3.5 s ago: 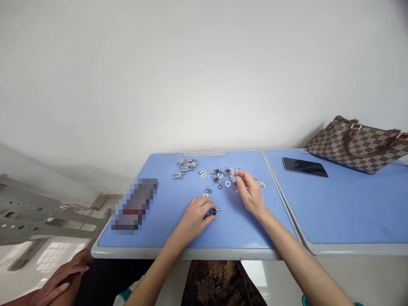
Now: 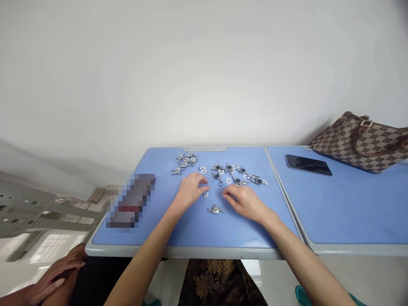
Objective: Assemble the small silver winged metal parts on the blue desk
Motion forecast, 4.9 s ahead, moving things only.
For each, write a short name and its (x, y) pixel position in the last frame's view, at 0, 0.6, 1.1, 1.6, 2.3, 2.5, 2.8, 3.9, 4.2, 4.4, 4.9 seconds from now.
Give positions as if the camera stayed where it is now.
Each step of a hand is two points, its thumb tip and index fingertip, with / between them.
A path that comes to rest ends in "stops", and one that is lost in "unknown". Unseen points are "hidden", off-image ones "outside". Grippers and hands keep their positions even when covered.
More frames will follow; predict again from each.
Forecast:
black rubber O-ring: (207, 189) (213, 186) (219, 191) (225, 206) (222, 208) (221, 209) (221, 209) (216, 209) stops
left hand: (206, 186)/(206, 186) (213, 186)/(210, 186) (219, 191)/(217, 185) (217, 216)/(217, 210) (216, 213)/(216, 212) (215, 212)/(216, 212) (216, 212)/(216, 212) (216, 211)/(217, 212) (212, 206)/(213, 202) (200, 193)/(203, 194) (204, 190)/(208, 187)
right hand: (226, 196)/(223, 198) (224, 194)/(221, 192) (221, 195)/(220, 191) (228, 209)/(223, 207) (225, 209)/(221, 208) (224, 210)/(219, 209) (225, 210)/(217, 209) (225, 209)/(222, 211) (226, 204)/(223, 205) (227, 200)/(224, 202) (228, 198)/(224, 199)

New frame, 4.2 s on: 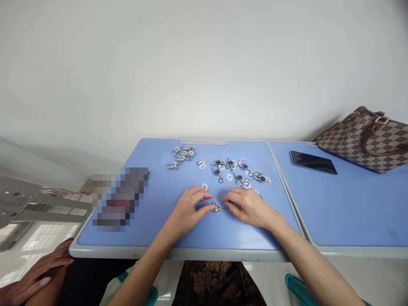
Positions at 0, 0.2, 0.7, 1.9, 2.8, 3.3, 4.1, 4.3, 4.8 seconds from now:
silver oval cover plate: (205, 186) (205, 186) (205, 186) (200, 186) (220, 189) (227, 208) (218, 209) stops
left hand: (211, 204)/(212, 200) (199, 190)/(202, 191) (203, 187)/(207, 183) (200, 188)/(201, 187) (218, 189)/(216, 188) (210, 211)/(212, 206) (214, 212)/(215, 210) (216, 214)/(217, 208) (217, 210)/(218, 209)
right hand: (227, 202)/(223, 204) (228, 198)/(224, 200) (229, 196)/(225, 197) (228, 193)/(224, 195) (222, 188)/(219, 189) (231, 206)/(229, 210) (223, 205)/(220, 207) (224, 201)/(221, 202) (227, 213)/(230, 215)

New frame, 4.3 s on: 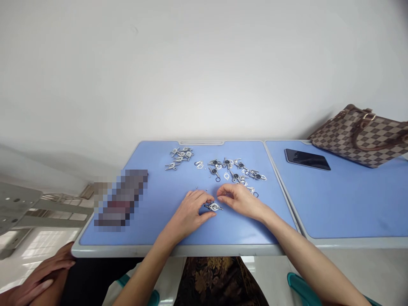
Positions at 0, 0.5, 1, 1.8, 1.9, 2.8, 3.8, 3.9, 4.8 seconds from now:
left hand: (214, 212)/(214, 206) (214, 208)/(215, 207) (211, 205)/(213, 205) (212, 203)/(214, 202) (211, 202)/(215, 203) (212, 206)/(214, 205) stops
right hand: (221, 199)/(218, 200) (224, 211)/(227, 213) (223, 208)/(223, 210) (222, 209)/(223, 213) (222, 209)/(223, 213) (220, 209)/(220, 210) (217, 210)/(220, 215) (216, 211)/(219, 216) (226, 198)/(225, 202)

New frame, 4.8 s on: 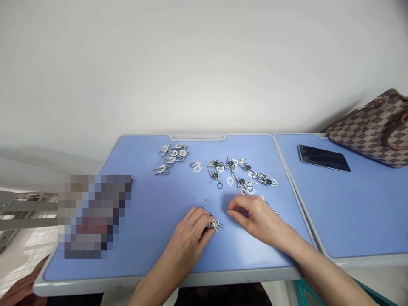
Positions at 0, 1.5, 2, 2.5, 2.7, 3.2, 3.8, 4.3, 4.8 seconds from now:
thin metal screwdriver: hidden hidden hidden (239, 221) (234, 221) (221, 221) (219, 223) stops
right hand: (231, 212)/(231, 217) (217, 222)/(216, 226) (216, 222)/(220, 223) (230, 212)/(224, 216) (225, 219)/(218, 215) (224, 212)/(218, 213) (222, 219)/(213, 216) (227, 225)/(208, 216) (220, 227)/(206, 219)

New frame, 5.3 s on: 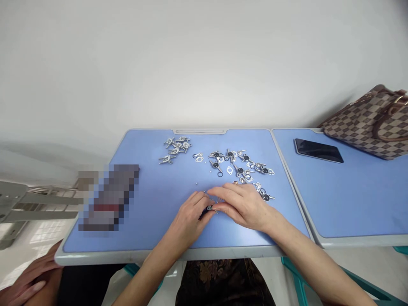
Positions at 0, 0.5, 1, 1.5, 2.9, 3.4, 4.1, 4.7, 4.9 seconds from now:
right hand: (218, 205)/(209, 194) (222, 202)/(207, 192) (222, 201)/(207, 190) (217, 200)/(214, 196) (213, 204)/(218, 202) (220, 200)/(207, 190) (223, 196)/(210, 187) (216, 201)/(214, 198) (216, 200)/(216, 196)

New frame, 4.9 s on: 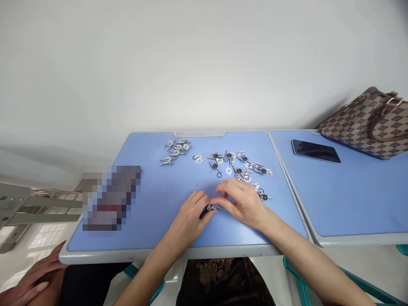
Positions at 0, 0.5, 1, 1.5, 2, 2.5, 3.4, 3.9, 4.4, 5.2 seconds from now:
thin metal screwdriver: hidden hidden hidden (229, 195) (235, 214) (242, 226) hidden hidden hidden hidden
left hand: (213, 208)/(213, 209) (213, 208)/(214, 208) (211, 207)/(212, 210) (212, 208)/(216, 203) (200, 202)/(201, 187) (197, 197)/(200, 194) (205, 198)/(207, 201) (216, 195)/(219, 195) (220, 196)/(223, 195) (217, 190)/(214, 196)
right hand: (214, 199)/(215, 195) (214, 201)/(218, 201) (217, 200)/(221, 201) (234, 181)/(233, 186) (221, 192)/(217, 198) (221, 206)/(220, 215) (217, 194)/(215, 199) (221, 194)/(225, 198) (221, 195)/(227, 201) (223, 194)/(217, 194)

